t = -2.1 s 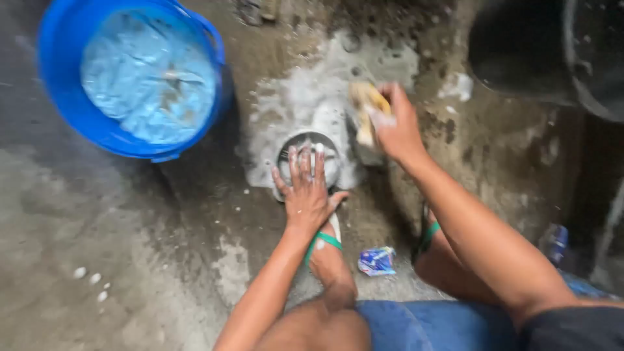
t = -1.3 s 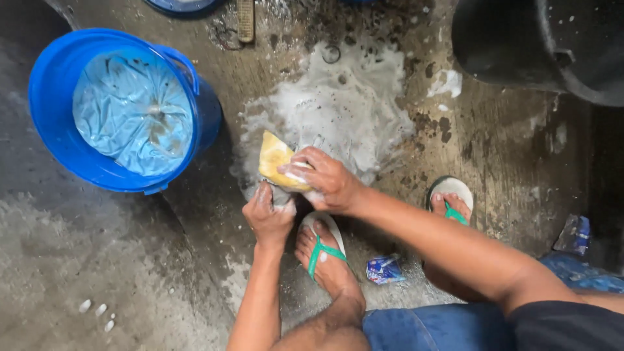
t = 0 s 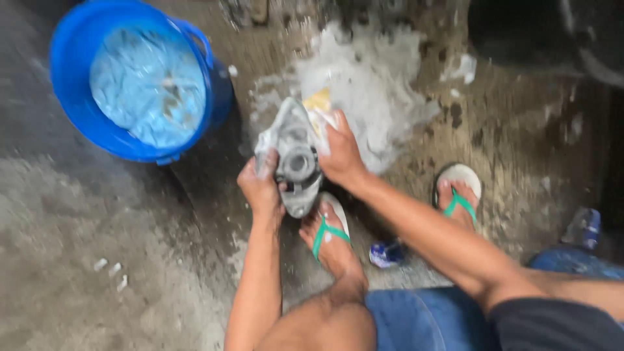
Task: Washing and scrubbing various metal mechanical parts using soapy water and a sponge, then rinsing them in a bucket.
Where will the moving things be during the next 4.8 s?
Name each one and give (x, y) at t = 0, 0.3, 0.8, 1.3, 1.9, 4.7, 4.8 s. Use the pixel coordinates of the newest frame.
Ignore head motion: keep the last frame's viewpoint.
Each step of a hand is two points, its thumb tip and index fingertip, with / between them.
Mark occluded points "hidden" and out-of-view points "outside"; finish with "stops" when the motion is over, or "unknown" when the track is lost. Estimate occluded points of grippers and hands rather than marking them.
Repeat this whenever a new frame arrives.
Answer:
silver metal spoked housing: (295, 161) (293, 162) (300, 172) (306, 164) (304, 167) (311, 168) (313, 170)
yellow sponge: (319, 109) (282, 100) (277, 132) (300, 125) (308, 148) hidden outside
left hand: (272, 148)/(271, 161) (260, 134)/(278, 139) (262, 151)/(283, 162) (265, 150)/(284, 162) (262, 159)/(281, 170) (301, 146)/(292, 137) (299, 145)/(292, 138)
right hand: (311, 138)/(309, 122) (272, 133)/(284, 113) (294, 161)/(282, 152) (316, 146)/(311, 134) (312, 162)/(310, 152) unknown

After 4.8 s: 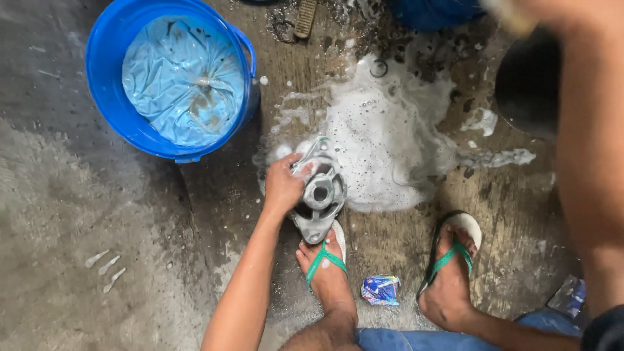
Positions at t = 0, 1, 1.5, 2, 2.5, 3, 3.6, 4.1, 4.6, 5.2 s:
silver metal spoked housing: (319, 192) (328, 189) (329, 189) (332, 195) (331, 198) (331, 192) (329, 187) (328, 185) (329, 186) (322, 179)
yellow sponge: (509, 14) (341, 157) (339, 156) (348, 174) (348, 182) (354, 181) (329, 150) (350, 185) (350, 189) (348, 179)
left hand: (311, 166)/(303, 156) (320, 164)/(311, 150) (319, 168)/(307, 152) (322, 177)/(307, 164) (315, 180)/(300, 173) (314, 190)/(299, 181) (315, 150)/(301, 164) (303, 145)/(302, 166) (304, 147)/(302, 168) (286, 156)/(291, 167)
right hand: (433, 13)/outside (344, 160)/(343, 157) (337, 138)/(341, 130) (350, 167)/(353, 170) (354, 190)/(357, 185) (357, 205)/(358, 200) (331, 163)/(331, 149) (364, 195)/(361, 189) (354, 191)/(356, 190) (353, 198)/(355, 187)

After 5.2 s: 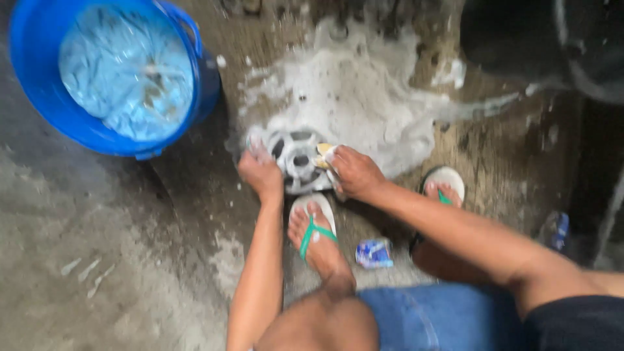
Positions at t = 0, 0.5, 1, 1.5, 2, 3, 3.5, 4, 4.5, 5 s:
silver metal spoked housing: (299, 160) (298, 156) (295, 145) (297, 147) (296, 136) (285, 150) (286, 146) (283, 148) (274, 139) (272, 149)
yellow sponge: (326, 156) (297, 210) (313, 162) (330, 156) (282, 165) hidden hidden (314, 19) (292, 141) (268, 127)
left hand: (258, 142)/(266, 153) (257, 136)/(265, 150) (252, 131)/(263, 145) (252, 132)/(268, 143) (250, 142)/(269, 141) (242, 141)/(253, 148) (247, 136)/(257, 142) (244, 134)/(257, 152) (241, 126)/(252, 139) (243, 128)/(256, 144)
right hand: (335, 175)/(334, 163) (316, 226)/(315, 215) (319, 174)/(320, 169) (340, 177)/(336, 163) (279, 184)/(277, 166) unknown

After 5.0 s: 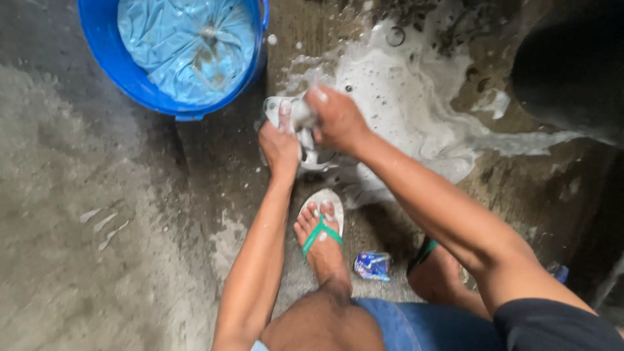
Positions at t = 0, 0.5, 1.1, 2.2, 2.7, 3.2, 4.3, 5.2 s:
silver metal spoked housing: (305, 135) (307, 130) (312, 132) (318, 133) (318, 131) (317, 133) (314, 134) (329, 145)
yellow sponge: (307, 112) (311, 127) (324, 140) (353, 122) (334, 142) (333, 125) (317, 156) (352, 129)
left hand: (283, 107)/(289, 127) (282, 109)/(288, 124) (286, 107)/(291, 124) (283, 104)/(288, 122) (285, 106)/(288, 124) (284, 103)/(288, 119) (283, 109)/(289, 122) (300, 127)/(304, 132)
right hand: (318, 124)/(309, 100) (324, 146)/(311, 126) (343, 150)/(337, 134) (358, 137)/(358, 118) (347, 166)/(338, 140) (343, 142)/(341, 123) (348, 166)/(328, 157) (356, 148)/(351, 130)

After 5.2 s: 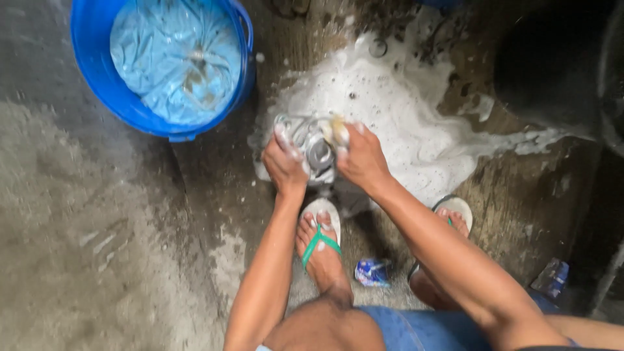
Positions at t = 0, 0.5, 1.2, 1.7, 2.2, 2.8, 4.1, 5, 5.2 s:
silver metal spoked housing: (316, 149) (308, 137) (310, 157) (302, 143) (310, 150) (301, 143) (317, 146) (322, 149) (325, 152)
yellow sponge: (337, 133) (327, 134) (340, 141) (339, 116) (329, 136) (316, 172) (366, 102) (405, 30) outside
left hand: (286, 134)/(291, 138) (294, 135)/(284, 127) (284, 151)/(274, 144) (298, 178)/(280, 167) (300, 142)/(282, 136) (289, 145)/(274, 149) (316, 160)/(292, 157) (318, 162)/(303, 139) (334, 164)/(308, 154)
right hand: (344, 150)/(336, 134) (338, 160)/(332, 133) (344, 159)/(341, 153) (341, 133)/(343, 126) (335, 151)/(327, 140) (317, 180)/(321, 176) (367, 120)/(365, 103) unknown

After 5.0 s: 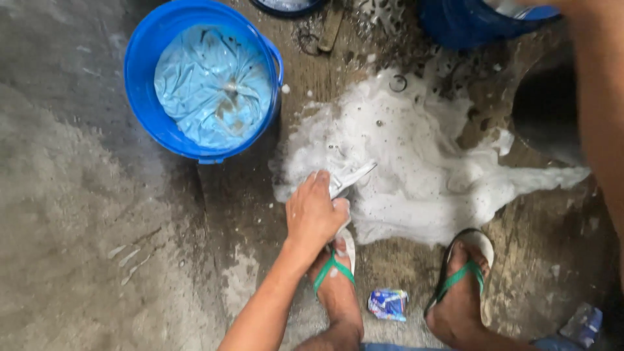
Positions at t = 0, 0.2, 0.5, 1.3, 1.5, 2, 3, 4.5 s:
silver metal spoked housing: (343, 183) (346, 187) (345, 193) (352, 191) (335, 186) (335, 164) (329, 177) (328, 200)
yellow sponge: (427, 81) (444, 58) (369, 179) (366, 180) (340, 196) (321, 182) (355, 155) (402, 165)
left hand: (339, 196)/(326, 173) (355, 198)/(330, 187) (349, 200)/(344, 190) (343, 202)/(339, 190) (345, 192)/(339, 186) (327, 179)/(317, 168) (314, 178)/(311, 161) (339, 211)/(317, 191)

